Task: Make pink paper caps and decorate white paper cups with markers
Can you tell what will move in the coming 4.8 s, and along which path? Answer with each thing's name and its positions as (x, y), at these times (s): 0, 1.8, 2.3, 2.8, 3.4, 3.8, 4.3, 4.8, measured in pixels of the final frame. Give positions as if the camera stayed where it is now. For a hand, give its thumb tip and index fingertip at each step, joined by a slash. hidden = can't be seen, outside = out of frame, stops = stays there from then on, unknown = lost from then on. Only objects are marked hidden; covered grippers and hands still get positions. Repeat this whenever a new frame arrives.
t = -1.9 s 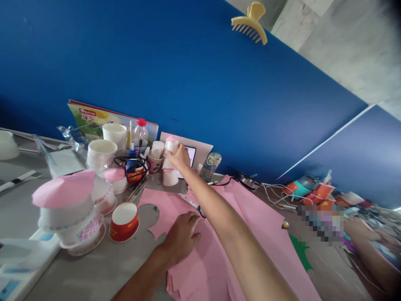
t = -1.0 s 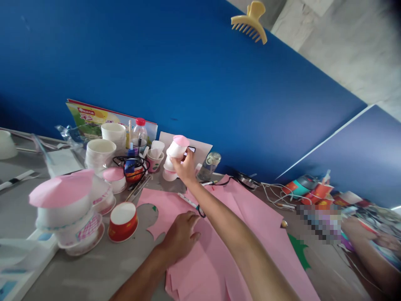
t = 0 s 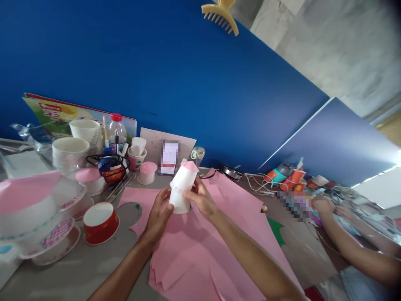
white paper cup with pink cap and teal marks: (180, 201) (184, 209) (183, 208) (167, 194) (178, 202) (177, 202) (167, 194) (171, 197)
white paper cup with pink cap: (185, 176) (154, 164) stops
left hand: (172, 201)/(168, 188) (182, 219)/(180, 201) (182, 217)/(179, 199) (170, 199)/(160, 188) (179, 209)/(171, 194) (180, 205)/(172, 196) (166, 192)/(167, 191) (167, 197)/(171, 191)
right hand: (182, 192)/(186, 178) (157, 177)/(158, 159) (168, 177)/(170, 162) (196, 196)/(192, 196) (198, 196)/(194, 195) (194, 198)/(190, 197) (177, 202)/(177, 200) (196, 188)/(192, 194)

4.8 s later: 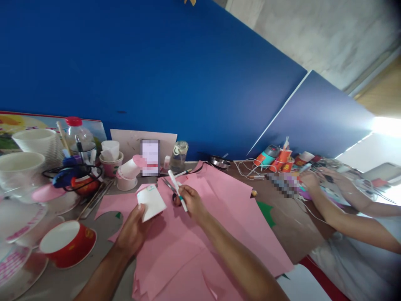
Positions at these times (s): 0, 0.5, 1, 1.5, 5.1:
white marker with teal band: (177, 190) (171, 210) (170, 209) (171, 208) (177, 188)
left hand: (146, 203)/(152, 195) (142, 200)/(153, 190) (141, 198)/(148, 188) (139, 198)/(148, 189) (157, 212)/(151, 207)
right hand: (179, 187)/(177, 194) (164, 212)/(164, 215) (169, 212)/(165, 213) (169, 213)/(168, 217) (184, 201)/(181, 194)

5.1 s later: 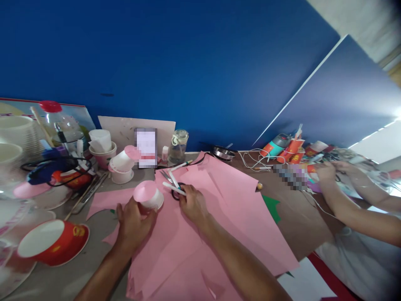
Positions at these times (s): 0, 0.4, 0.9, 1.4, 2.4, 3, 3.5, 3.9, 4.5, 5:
white marker with pale purple band: (174, 189) (180, 179) (152, 202) (143, 208) (118, 194) (145, 206) (142, 206) (140, 202) (126, 198) (130, 200)
small white marker cap: hidden hidden hidden (163, 227) hidden (172, 212) (172, 212) (170, 210) (164, 212) (162, 214)
left hand: (153, 207)/(147, 202) (152, 205)/(142, 188) (151, 210)/(153, 201) (145, 206)/(149, 207) (125, 201)/(130, 215) (144, 216)/(149, 229) (142, 215)/(146, 227) (144, 212)/(149, 219) (140, 203)/(143, 203) (145, 206)/(147, 204)
right hand: (183, 195)/(179, 188) (186, 192)/(180, 185) (160, 218)/(157, 212) (161, 218)/(156, 232) (164, 215)/(163, 217) (168, 204)/(165, 209) (174, 197)/(171, 202) (170, 212)/(171, 213) (162, 216)/(165, 210) (159, 218)/(161, 213)

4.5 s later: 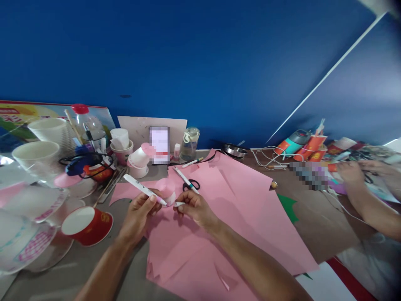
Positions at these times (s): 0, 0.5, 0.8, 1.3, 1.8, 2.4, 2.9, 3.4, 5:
white marker with teal band: (186, 180) (186, 180) (186, 180) (186, 180) (186, 180) (186, 180) (186, 180) (183, 179) (122, 193)
white marker with pale purple band: (145, 190) (148, 192) (150, 194) (153, 197) (155, 197) (162, 195) (179, 194) stops
left hand: (157, 195)/(159, 195) (161, 198)/(162, 196) (164, 199)/(166, 199) (173, 205)/(172, 204) (173, 204)/(176, 205) (176, 215)/(177, 214) (149, 193)/(148, 188) (151, 192)/(149, 187) (135, 187)/(141, 196)
right hand: (177, 208)/(179, 203) (174, 210)/(176, 205) (174, 209)/(176, 206) (175, 207)/(176, 206) (176, 207)/(178, 208) (187, 196)/(186, 198) (187, 191)/(185, 196) (193, 188)/(191, 185) (172, 212)/(176, 218)

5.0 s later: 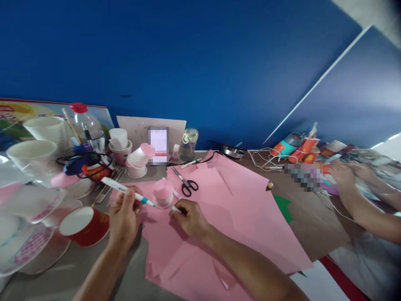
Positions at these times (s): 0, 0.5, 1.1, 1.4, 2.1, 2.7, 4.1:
white marker with teal band: (127, 191) (144, 198) (166, 202) (192, 188) (211, 198) (209, 208) (197, 207)
left hand: (136, 187)/(141, 196) (150, 193)/(154, 206) (175, 209)/(177, 203) unknown
right hand: (171, 212)/(175, 218) (182, 207)/(177, 207) (174, 224)/(173, 224) (181, 206)/(182, 203) (197, 187)/(190, 182) (180, 209)/(179, 193) (181, 213)/(177, 209)

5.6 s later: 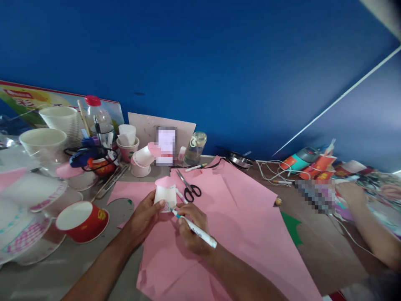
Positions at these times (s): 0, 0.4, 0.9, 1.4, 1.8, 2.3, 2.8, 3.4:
left hand: (166, 200)/(170, 194) (167, 200)/(170, 192) (166, 199)/(169, 193) (166, 199)/(171, 192) (166, 200)/(171, 191) (166, 200)/(171, 190) (161, 193)/(167, 181) (163, 196)/(169, 192)
right hand: (181, 218)/(177, 215) (180, 219)/(176, 216) (185, 215)/(180, 214) (185, 215)/(180, 214) (186, 215)/(181, 214) (186, 214)/(181, 214) (186, 217)/(183, 208) (182, 220)/(179, 214)

